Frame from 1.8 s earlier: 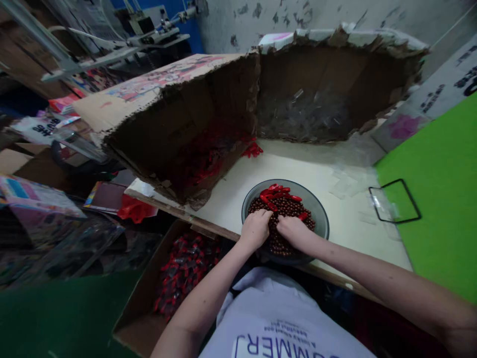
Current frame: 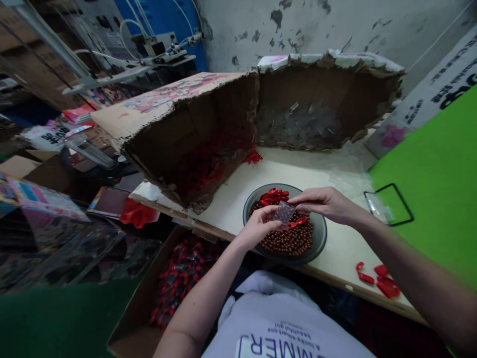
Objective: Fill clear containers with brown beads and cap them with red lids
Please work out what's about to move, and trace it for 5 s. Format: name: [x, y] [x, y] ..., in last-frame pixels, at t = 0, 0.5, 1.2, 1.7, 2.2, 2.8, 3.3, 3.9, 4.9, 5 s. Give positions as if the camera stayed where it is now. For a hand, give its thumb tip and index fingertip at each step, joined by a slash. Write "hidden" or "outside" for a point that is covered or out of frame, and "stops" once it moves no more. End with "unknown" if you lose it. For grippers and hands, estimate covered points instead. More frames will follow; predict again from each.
clear plastic container: [284, 213] [283, 209] [285, 205] [279, 204] [273, 211] [286, 223] [282, 223] [295, 234] hidden hidden
red plastic lid: hidden hidden hidden hidden [296, 206] [290, 212] [287, 215] [305, 231] hidden hidden
left hand: [286, 224]/[288, 211] [285, 218]/[284, 205] [289, 216]/[287, 204] [283, 214]/[281, 203] [275, 215]/[276, 212] [286, 221]/[289, 217] [283, 217]/[287, 218] [298, 221]/[294, 237] [185, 248]/[181, 248] [189, 248]/[182, 246]
right hand: [298, 208]/[289, 203] [298, 228]/[289, 225] [299, 219]/[294, 219] [288, 225]/[287, 227] [304, 208]/[297, 204] [296, 217]/[291, 209] [298, 224]/[288, 211] [298, 190]/[271, 201] [343, 196]/[341, 194] [336, 196]/[335, 193]

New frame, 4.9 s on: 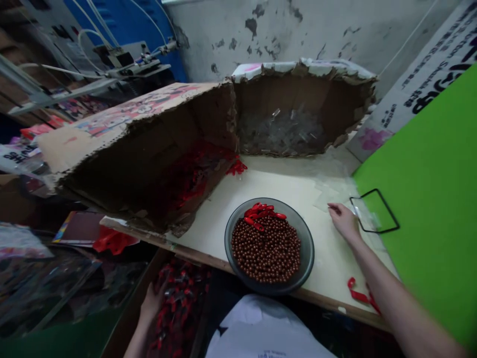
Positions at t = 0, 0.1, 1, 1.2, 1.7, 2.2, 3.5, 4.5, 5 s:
clear plastic container: [323, 203] [320, 205] hidden hidden [268, 243] [265, 238] [241, 238] [254, 256] [254, 258]
red plastic lid: hidden hidden hidden hidden hidden hidden [267, 221] [264, 252] [263, 254]
left hand: [164, 278]/[161, 279] [169, 278]/[162, 276] [242, 237]/[243, 223] [241, 237]/[243, 223] [248, 240]/[252, 227] [260, 241]/[264, 232] [243, 238]/[246, 229] [257, 255]/[263, 256] [260, 255]/[263, 260]
right hand: [329, 208]/[327, 204] [322, 207]/[321, 203] [280, 234]/[276, 240] [263, 246]/[260, 251] [266, 248]/[264, 240] [268, 245]/[264, 227] [263, 225]/[262, 222] [262, 258]/[260, 246] [262, 258]/[257, 247]

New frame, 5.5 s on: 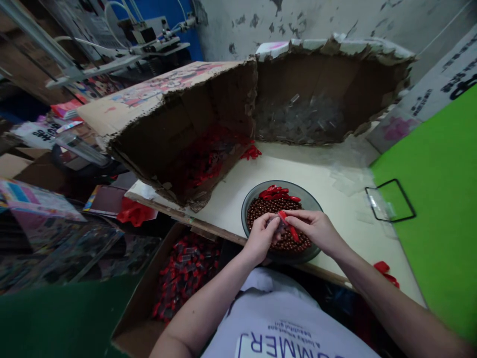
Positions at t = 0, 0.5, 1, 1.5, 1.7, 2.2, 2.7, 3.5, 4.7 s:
clear plastic container: [280, 228] [278, 225] [289, 237] [264, 237] [196, 229] hidden hidden hidden hidden
red plastic lid: [283, 216] [282, 216] [298, 235] [273, 236] [203, 228] hidden hidden hidden hidden
bunch of clear containers: hidden hidden hidden hidden [359, 153] [344, 159] [332, 169] [340, 216] [347, 222]
left hand: [281, 217]/[282, 221] [279, 215]/[280, 220] [289, 221]/[285, 240] [264, 221]/[260, 239] [196, 223]/[199, 236] unknown
right hand: [287, 219]/[281, 213] [295, 221]/[290, 206] [295, 195]/[270, 197] [304, 196]/[277, 195] [333, 181]/[324, 181] [333, 149]/[336, 146] [321, 162]/[323, 159] [335, 199]/[331, 189] [278, 224]/[271, 221]

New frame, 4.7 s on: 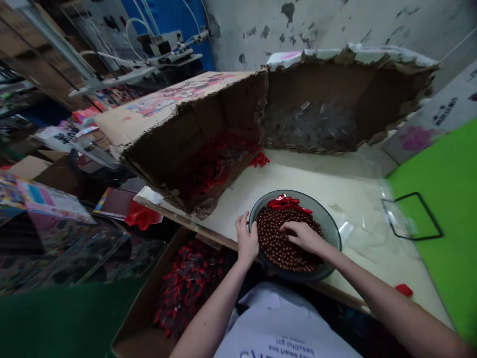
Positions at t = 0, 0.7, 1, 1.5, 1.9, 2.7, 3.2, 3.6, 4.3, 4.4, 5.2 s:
clear plastic container: [288, 234] [296, 221] [300, 227] [306, 230] [303, 229] [281, 235] [292, 234] [291, 237] [299, 245] [297, 247] [292, 266]
red plastic lid: hidden hidden hidden hidden hidden [298, 206] [302, 221] [296, 227] [305, 235] [304, 238] [302, 267]
left hand: [254, 223]/[249, 213] [298, 235]/[296, 221] [305, 238]/[304, 227] [307, 247]/[310, 228] [300, 244]/[302, 230] [281, 237]/[283, 228] [293, 232]/[294, 230] [293, 233]/[295, 230] [300, 234]/[302, 236] [304, 237]/[305, 242] [295, 243]/[291, 267]
right hand: [287, 236]/[280, 233] [297, 229]/[294, 217] [312, 230]/[303, 213] [319, 236]/[310, 223] [322, 223]/[318, 219] [297, 210]/[298, 206] [310, 227]/[303, 218] [309, 240]/[298, 225] [314, 228]/[305, 222] [319, 216]/[302, 211] [316, 220]/[293, 220]

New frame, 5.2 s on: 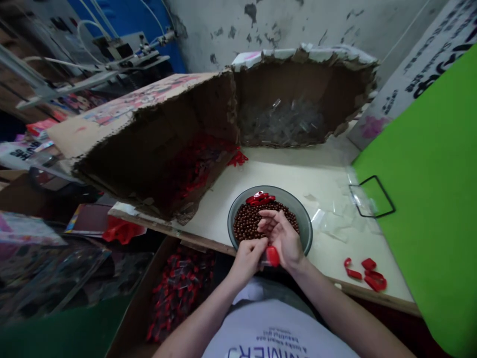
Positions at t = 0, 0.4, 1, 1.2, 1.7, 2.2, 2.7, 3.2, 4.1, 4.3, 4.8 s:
red plastic lid: [273, 257] [179, 256] hidden hidden hidden hidden hidden hidden hidden hidden hidden
clear plastic container: hidden [322, 215] [329, 214] [304, 237] [292, 217] [279, 220] [268, 222] [302, 207] [279, 208] [268, 212] [251, 218]
clear plastic container: hidden hidden hidden [296, 239] [262, 233] [239, 215] [233, 218] [278, 217] hidden hidden hidden
left hand: [266, 236]/[264, 258] [179, 254]/[179, 259] [281, 219]/[284, 202] [301, 241]/[306, 225] [261, 233]/[262, 227] [237, 218]/[236, 211] [236, 217]/[233, 208] [279, 224]/[279, 211] [279, 218]/[281, 210] [268, 221]/[269, 219] [251, 228]/[253, 218]
right hand: [281, 212]/[262, 214] [321, 211]/[327, 209] [321, 215]/[322, 210] [301, 242]/[296, 232] [292, 218]/[289, 216] [269, 215]/[266, 219] [263, 228]/[262, 222] [296, 217]/[296, 203] [286, 210]/[282, 201] [275, 215]/[269, 203] [268, 226]/[267, 224]

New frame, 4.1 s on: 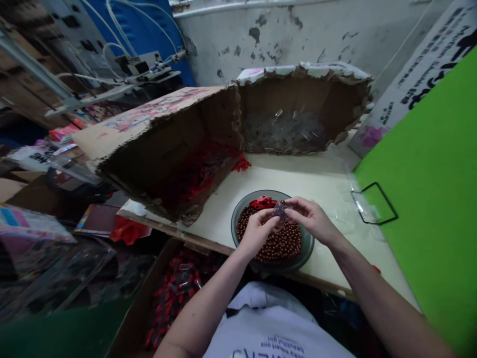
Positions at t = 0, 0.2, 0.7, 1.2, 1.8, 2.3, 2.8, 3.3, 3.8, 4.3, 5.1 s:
clear plastic container: [279, 210] [269, 213] [253, 219] [257, 206] [273, 210] [272, 212] [270, 213] [256, 215] [256, 218] [244, 230] [259, 223]
red plastic lid: hidden hidden hidden hidden hidden hidden hidden hidden [271, 205] [269, 206] [273, 222]
left hand: [280, 219]/[281, 212] [269, 221]/[270, 220] [252, 227]/[255, 219] [260, 216]/[261, 203] [277, 222]/[272, 201] [272, 219]/[273, 207] [271, 220]/[273, 210] [256, 219]/[257, 213] [254, 220]/[258, 215] [245, 229]/[247, 227] [262, 224]/[263, 221]
right hand: [286, 211]/[282, 204] [275, 216]/[270, 204] [270, 227]/[269, 225] [275, 213]/[269, 207] [281, 210]/[277, 204] [284, 207]/[278, 204] [276, 215]/[269, 205] [279, 206]/[276, 202] [274, 206]/[273, 206] [273, 208]/[270, 205] [277, 226]/[271, 220]

